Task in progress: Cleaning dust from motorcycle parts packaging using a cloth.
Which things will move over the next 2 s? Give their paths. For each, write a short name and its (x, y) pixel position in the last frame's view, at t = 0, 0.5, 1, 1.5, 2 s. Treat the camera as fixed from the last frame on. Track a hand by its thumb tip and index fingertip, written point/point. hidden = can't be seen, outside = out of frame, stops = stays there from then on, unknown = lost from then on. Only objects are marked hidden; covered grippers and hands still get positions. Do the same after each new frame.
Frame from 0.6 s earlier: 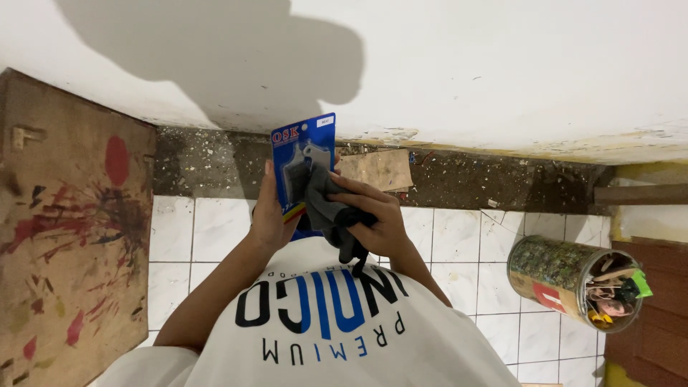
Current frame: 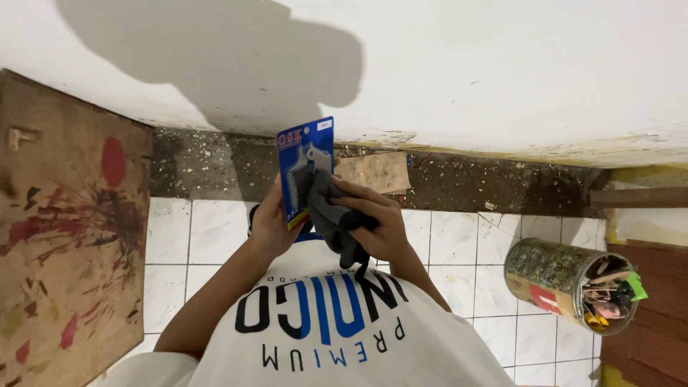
blue brake pad blister pack: (304, 166) (317, 171) (328, 162) (327, 160) (314, 168)
gray and black cloth: (337, 217) (329, 213) (330, 198) (328, 199) (317, 224)
left hand: (274, 165)/(312, 165) (284, 182)/(310, 178) (305, 177)/(329, 161) (306, 173)/(334, 168) (278, 160)/(328, 155)
right hand: (346, 222)/(335, 204) (341, 223)/(332, 202) (339, 206)/(331, 183) (330, 214)/(330, 186) (325, 237)/(317, 205)

